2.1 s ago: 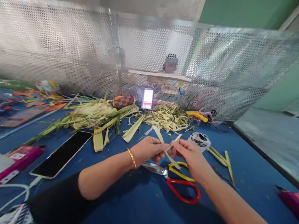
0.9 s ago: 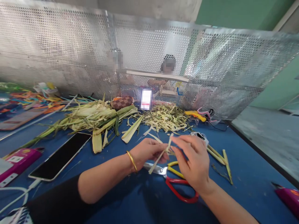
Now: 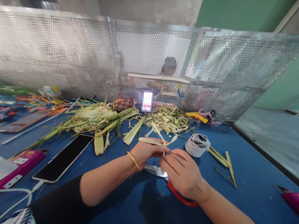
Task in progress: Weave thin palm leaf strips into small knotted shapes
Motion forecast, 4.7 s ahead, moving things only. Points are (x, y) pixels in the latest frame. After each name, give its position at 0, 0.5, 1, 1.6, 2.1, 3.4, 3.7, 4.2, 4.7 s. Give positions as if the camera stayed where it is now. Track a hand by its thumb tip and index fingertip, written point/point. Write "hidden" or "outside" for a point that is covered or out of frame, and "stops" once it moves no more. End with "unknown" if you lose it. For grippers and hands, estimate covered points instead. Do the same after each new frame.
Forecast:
pale woven palm leaf strips: (164, 145) (166, 144) (166, 147) (167, 151) (163, 145) (168, 153) (168, 152) (170, 155) (169, 156)
left hand: (171, 149)/(168, 144) (170, 147)/(169, 146) (169, 148)/(170, 147) (171, 150)/(170, 155) (168, 143)/(166, 146) (174, 152)/(170, 157) (174, 151)/(169, 156) (176, 156)/(170, 162) (174, 148)/(172, 160)
right hand: (165, 165)/(159, 162) (172, 148)/(170, 148) (171, 142)/(172, 154) (177, 140)/(177, 145) (169, 148)/(171, 157) (172, 151)/(172, 152) (175, 147)/(177, 154) stops

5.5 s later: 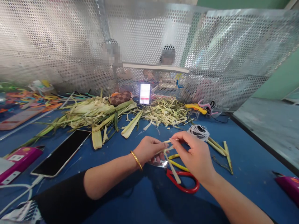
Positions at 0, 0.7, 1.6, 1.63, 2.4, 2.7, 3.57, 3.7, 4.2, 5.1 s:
pale woven palm leaf strips: (167, 148) (163, 138) (165, 141) (165, 141) (161, 137) (160, 139) (165, 139) (162, 136) (161, 136) (165, 140)
left hand: (169, 144)/(165, 156) (167, 138)/(166, 142) (170, 141)/(170, 141) (169, 141)/(169, 142) (161, 136)/(160, 139) (167, 139)/(164, 140) (171, 144)/(168, 145) (168, 138)/(164, 140) (165, 138)/(163, 139) (167, 142)/(166, 143)
right hand: (173, 140)/(171, 143) (167, 145)/(162, 145) (169, 139)/(168, 144) (168, 139)/(168, 144) (166, 144)/(163, 141) (165, 146)/(159, 146) (169, 137)/(169, 139) (171, 137)/(171, 133) (166, 145)/(161, 144) (170, 138)/(170, 142)

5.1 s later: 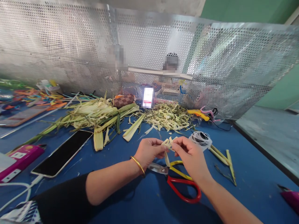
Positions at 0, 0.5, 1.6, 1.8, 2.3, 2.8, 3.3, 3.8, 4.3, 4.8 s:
pale woven palm leaf strips: (168, 145) (169, 146) (169, 160) (171, 161) (165, 148) (163, 147) (160, 145) (150, 154) (156, 163) (152, 156)
left hand: (169, 147)/(168, 148) (170, 149)/(169, 150) (180, 167)/(172, 172) (176, 167)/(174, 172) (172, 152)/(166, 156) (170, 146)/(166, 152) (170, 150)/(163, 152) (158, 159)/(155, 158) (163, 163)/(160, 166) (159, 157)/(156, 161)
right hand: (172, 143)/(172, 148) (171, 147)/(172, 153) (167, 146)/(169, 153) (169, 144)/(171, 151) (161, 166)/(154, 162) (161, 164)/(155, 162) (159, 163)/(156, 168) (154, 148)/(155, 153) (162, 149)/(163, 156) (151, 172)/(146, 168)

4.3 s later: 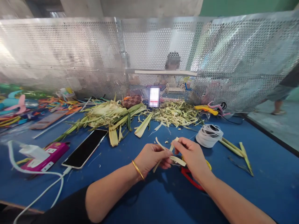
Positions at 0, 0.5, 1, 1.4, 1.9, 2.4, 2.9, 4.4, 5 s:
pale woven palm leaf strips: (169, 154) (164, 147) (163, 145) (162, 146) (167, 153) (171, 158) (171, 165) (164, 144) (161, 142)
left hand: (176, 153)/(173, 156) (172, 146)/(168, 152) (167, 141)/(166, 144) (168, 143)/(165, 149) (172, 143)/(168, 156) (176, 156)/(176, 162) (180, 164)/(173, 172) (171, 147)/(171, 149) (166, 143)/(166, 141)
right hand: (173, 141)/(175, 147) (165, 161)/(160, 159) (170, 149)/(169, 143) (170, 152)/(177, 164) (171, 141)/(172, 152) (172, 144)/(176, 153) (166, 152)/(167, 157) (165, 159)/(159, 158) (171, 154)/(163, 149)

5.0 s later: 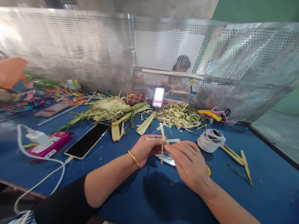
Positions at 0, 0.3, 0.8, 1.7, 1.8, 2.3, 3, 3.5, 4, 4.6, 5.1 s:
pale woven palm leaf strips: (164, 141) (164, 144) (164, 144) (165, 143) (167, 146) (171, 161) (168, 146) (167, 145) (168, 147) (165, 145) (169, 149)
left hand: (168, 142)/(168, 140) (170, 140)/(168, 145) (173, 144)/(167, 145) (170, 143)/(169, 143) (173, 147)/(171, 149) (178, 164)/(174, 171) (168, 147)/(172, 152) (173, 149)/(172, 152) (174, 147)/(173, 148) (171, 148)/(169, 147) (178, 155)/(176, 159)
right hand: (173, 154)/(164, 148) (171, 147)/(170, 150) (175, 145)/(173, 151) (170, 144)/(171, 149) (174, 141)/(174, 146) (171, 146)/(170, 147) (174, 149)/(171, 151) (163, 160)/(158, 158) (170, 148)/(172, 153) (171, 152)/(164, 153) (172, 146)/(174, 152)

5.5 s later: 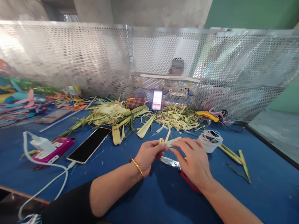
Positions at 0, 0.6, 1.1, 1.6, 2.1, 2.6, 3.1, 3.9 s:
pale woven palm leaf strips: (165, 144) (163, 144) (165, 146) (169, 149) (166, 146) (167, 147) (168, 149) (166, 146)
left hand: (170, 144)/(168, 149) (169, 143)/(168, 148) (172, 146)/(171, 148) (179, 153)/(175, 159) (173, 147)/(171, 152) (171, 151)/(170, 150) (170, 151)/(171, 151) (171, 147)/(169, 149)
right hand: (174, 147)/(173, 146) (168, 153)/(167, 158) (173, 147)/(173, 151) (174, 147)/(174, 152) (176, 145)/(171, 147) (172, 147)/(171, 150) (172, 147)/(172, 150) (172, 150)/(168, 149)

